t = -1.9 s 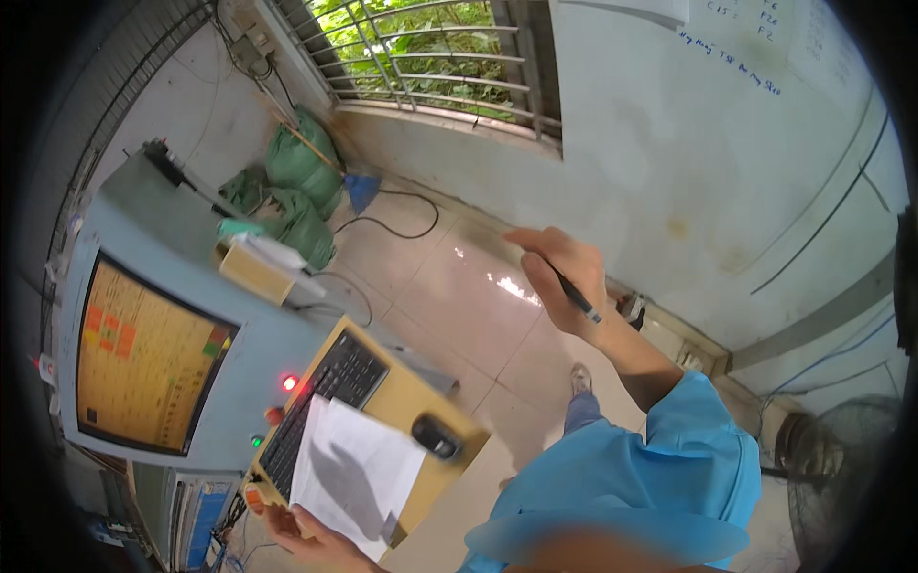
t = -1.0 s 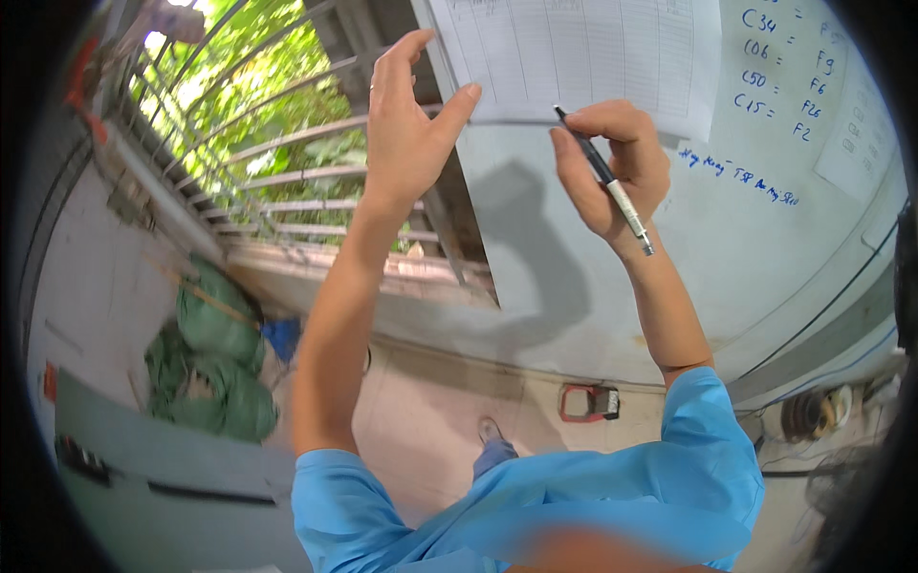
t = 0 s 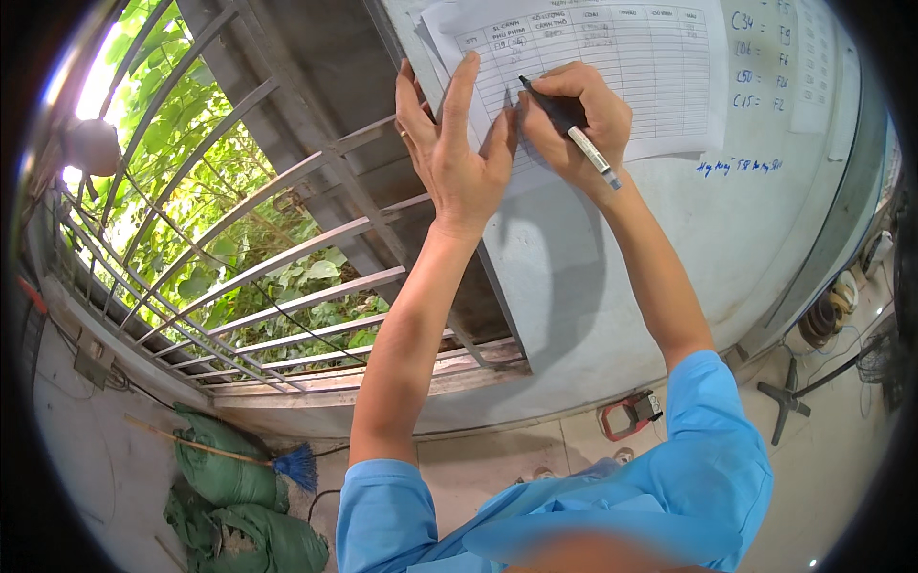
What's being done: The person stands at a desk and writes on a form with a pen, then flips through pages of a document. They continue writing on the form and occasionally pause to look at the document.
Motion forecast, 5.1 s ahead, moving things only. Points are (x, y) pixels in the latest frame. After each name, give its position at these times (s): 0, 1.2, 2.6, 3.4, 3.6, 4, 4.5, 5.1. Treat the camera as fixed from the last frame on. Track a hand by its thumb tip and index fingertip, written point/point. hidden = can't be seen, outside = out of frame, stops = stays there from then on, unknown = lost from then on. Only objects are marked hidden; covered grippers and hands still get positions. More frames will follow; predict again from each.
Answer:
black and white pen: (571, 130) (574, 123) (612, 116) (626, 124) (628, 125) (630, 116) (628, 111) (622, 110)
right hand: (526, 99)/(539, 89) (529, 86)/(547, 86) (569, 79)/(586, 77) (582, 87)/(601, 81) (587, 85)/(608, 85) (586, 78)/(608, 78) stops

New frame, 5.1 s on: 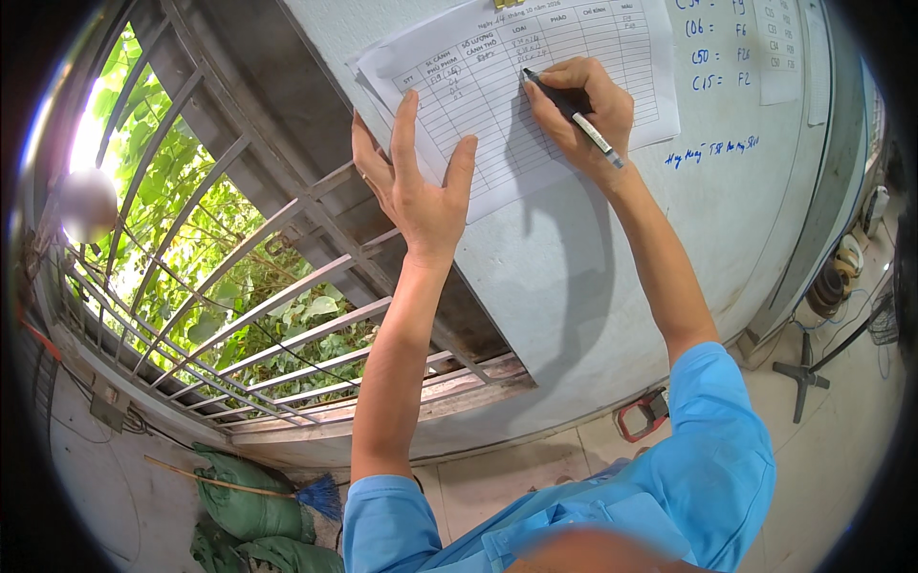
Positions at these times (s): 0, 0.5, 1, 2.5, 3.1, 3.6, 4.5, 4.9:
black and white pen: (574, 116) (584, 115) (578, 118) (588, 117) (583, 115) (586, 116) (599, 113) (594, 110)
right hand: (527, 88)/(548, 84) (533, 85)/(554, 83) (530, 90)/(551, 85) (539, 88)/(560, 82) (536, 85)/(556, 80) (541, 85)/(561, 84) stops

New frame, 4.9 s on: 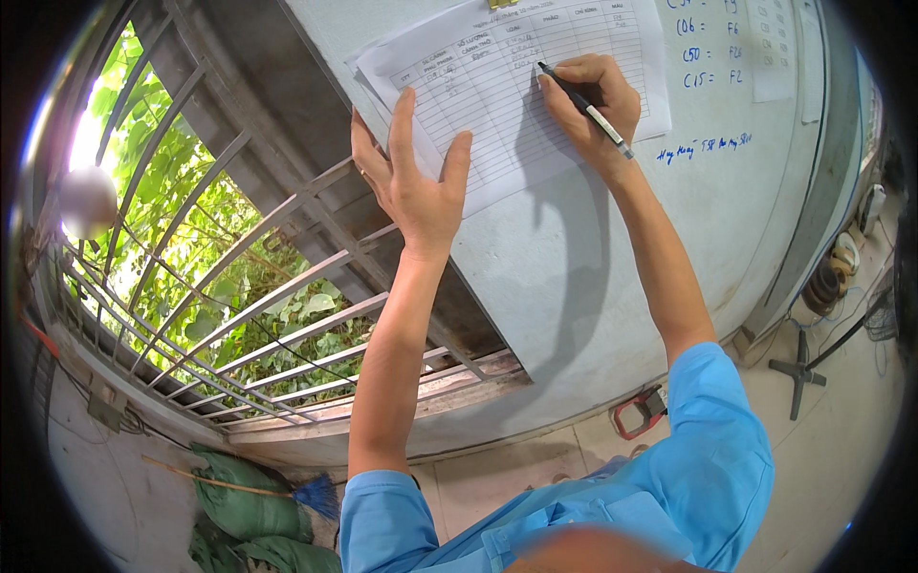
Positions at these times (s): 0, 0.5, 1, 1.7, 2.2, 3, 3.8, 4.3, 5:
black and white pen: (587, 107) (582, 109) (587, 104) (636, 100) (627, 378) (609, 377) (570, 400) (547, 412) (636, 542)
left hand: (465, 138)/(409, 94) (467, 139)/(411, 95) (467, 138)/(410, 96) (468, 137)/(415, 93) (446, 188)/(366, 165) (514, 567)/(534, 572) (506, 561)/(535, 552) (679, 371)/(681, 355) (804, 510)/(789, 504)
right hand: (540, 82)/(560, 77) (537, 81)/(556, 76) (542, 77)/(561, 74) (588, 76)/(602, 81) (608, 360)/(603, 354) (593, 367)/(594, 363) (573, 387)/(563, 379) (556, 417)/(533, 418) (618, 552)/(617, 556)

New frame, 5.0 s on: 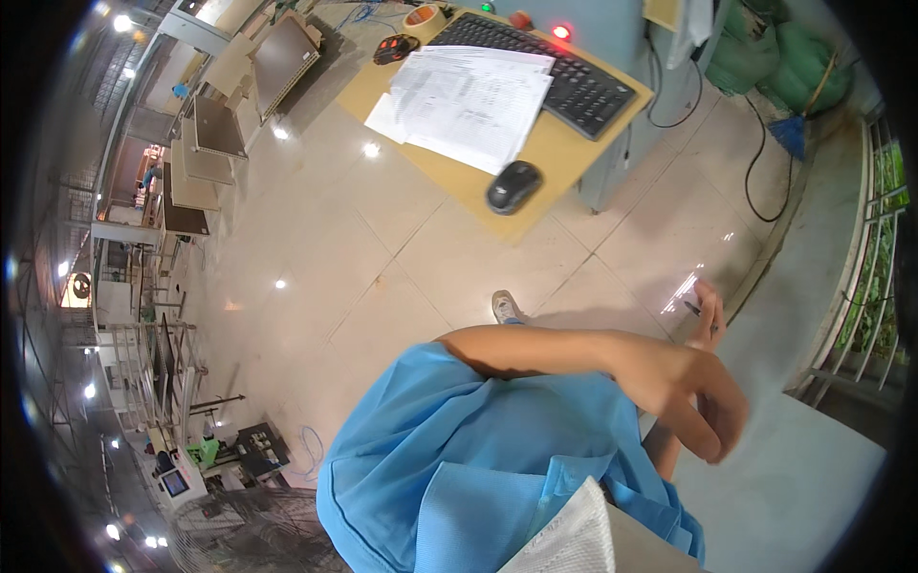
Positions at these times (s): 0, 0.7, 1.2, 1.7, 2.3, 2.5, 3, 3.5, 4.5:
black and white pen: (693, 308) (590, 181) (640, 368) (747, 518) hidden hidden hidden hidden hidden
left hand: (702, 467)/(704, 458) (333, 135)/(361, 141) (356, 168)/(404, 180) unknown
right hand: (714, 295)/(696, 284) (590, 146)/(591, 137) (672, 387)/(672, 329) (769, 511)/(774, 501) unknown

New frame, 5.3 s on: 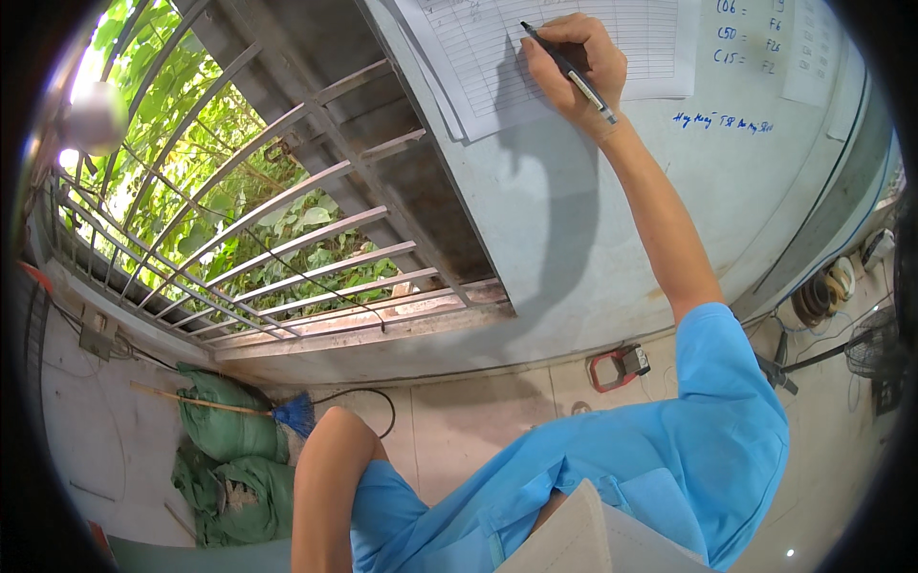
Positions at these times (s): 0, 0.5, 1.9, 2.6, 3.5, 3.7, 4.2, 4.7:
black and white pen: (569, 70) (573, 67) (572, 72) (681, 62) (678, 49) (675, 48) stops
left hand: outside (557, 543)/(627, 495) (467, 53)/(423, 0) (461, 55)/(417, 3) (613, 51)/(628, 5) (609, 51)/(621, 5) stops
right hand: (522, 47)/(541, 37) (527, 43)/(547, 35) (527, 45)/(545, 37) (642, 25)/(663, 20) (639, 15)/(659, 13) (636, 12)/(657, 11) stops

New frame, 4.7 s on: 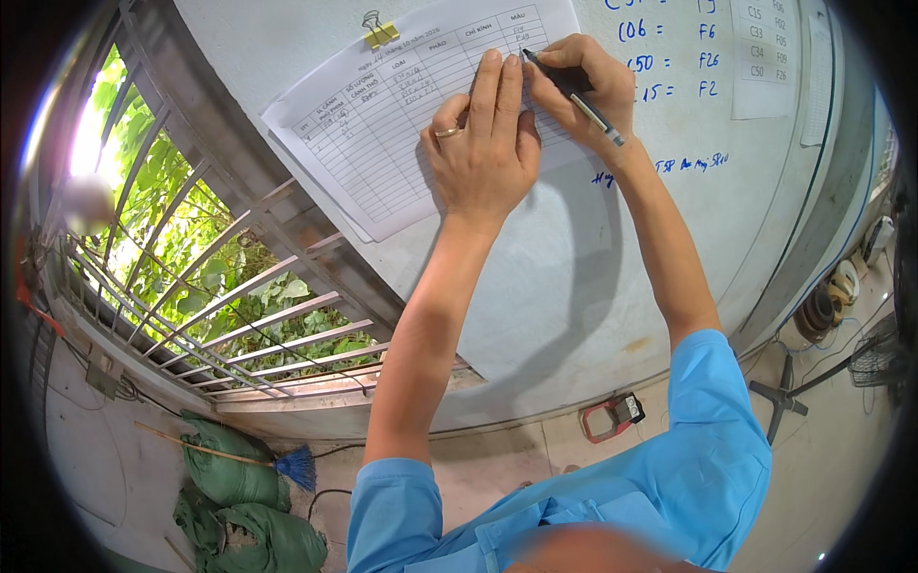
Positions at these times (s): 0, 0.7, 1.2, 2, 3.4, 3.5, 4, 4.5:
black and white pen: (574, 96) (581, 94) (582, 97) (580, 94) (580, 91) (585, 91) (591, 93) (593, 90)
right hand: (525, 69)/(545, 61) (531, 67)/(554, 59) (531, 66)/(556, 60) (530, 67)/(553, 61) (526, 67)/(550, 59) (534, 64)/(556, 58) (542, 63)/(560, 55) (547, 59)/(565, 51)

